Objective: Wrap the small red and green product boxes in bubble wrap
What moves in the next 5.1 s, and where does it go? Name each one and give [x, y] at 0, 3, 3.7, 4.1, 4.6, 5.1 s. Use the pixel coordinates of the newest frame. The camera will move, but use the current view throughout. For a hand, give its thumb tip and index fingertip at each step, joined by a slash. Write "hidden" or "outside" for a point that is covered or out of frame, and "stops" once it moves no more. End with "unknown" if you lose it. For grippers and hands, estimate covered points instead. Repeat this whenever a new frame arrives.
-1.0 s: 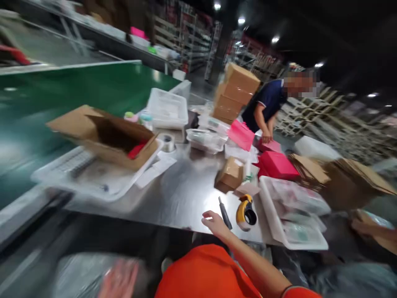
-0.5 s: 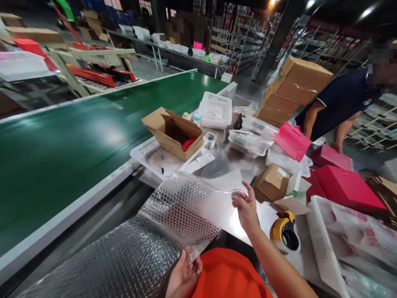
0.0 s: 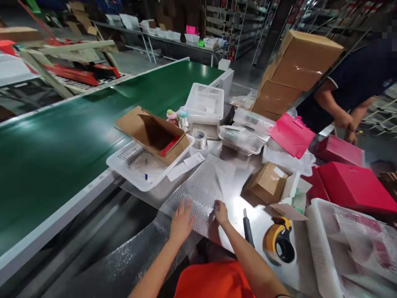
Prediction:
bubble wrap sheet: [197, 197] hidden [175, 215] [175, 215] [198, 202] [210, 196]

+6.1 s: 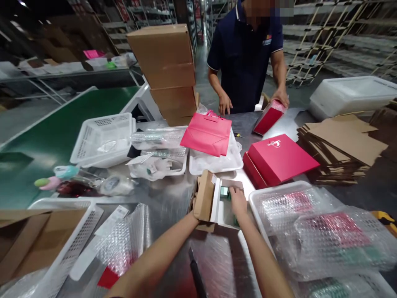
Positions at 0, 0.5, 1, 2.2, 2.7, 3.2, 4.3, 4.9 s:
bubble wrap sheet: [121, 244] [121, 244] [121, 244] [121, 244] outside hidden [108, 286] outside
small green product boxes: [225, 192] [227, 197] [233, 194] outside [76, 270] [97, 268] [109, 263] [110, 262]
small brown cardboard box: hidden hidden [211, 197] [164, 199] stops
open white carton: [227, 204] [227, 204] [231, 206] [208, 212] stops
right hand: [236, 196]/[230, 191] [235, 204]/[230, 195] [236, 199]/[233, 187] outside/[103, 279] [72, 269]/[96, 245] [107, 272]/[103, 248] [154, 215]/[160, 203] [120, 241]/[123, 245]

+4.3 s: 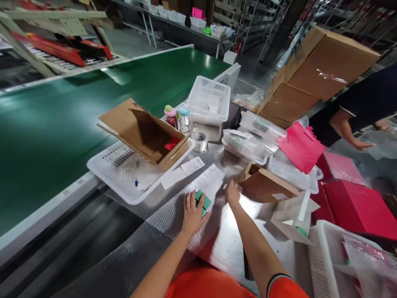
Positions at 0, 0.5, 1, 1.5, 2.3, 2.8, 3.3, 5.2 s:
bubble wrap sheet: [183, 214] [179, 215] [173, 222] [173, 226] [173, 220] [185, 221] [184, 219] [179, 223]
small green product boxes: [203, 202] [202, 201] [198, 196] [197, 202] [198, 199] [198, 201] [196, 201] [208, 202]
left hand: [207, 210]/[204, 194] [206, 208]/[203, 194] [202, 206]/[203, 195] [191, 204]/[188, 205] [197, 201]/[194, 208] stops
right hand: [227, 187]/[231, 180] [219, 194]/[219, 197] [209, 206]/[206, 204] [207, 209]/[204, 209] [194, 220]/[189, 208] [230, 227]/[225, 226] [202, 238]/[199, 229] [207, 203]/[215, 188]

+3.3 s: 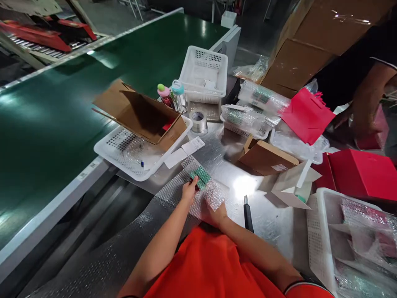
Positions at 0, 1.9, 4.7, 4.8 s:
bubble wrap sheet: [189, 192] [188, 198] stops
small green product boxes: [200, 177] [210, 177] [218, 171] [218, 171]
right hand: [207, 208]/[205, 201] [209, 178]/[217, 165] [210, 182]/[219, 168] [210, 183]/[219, 168]

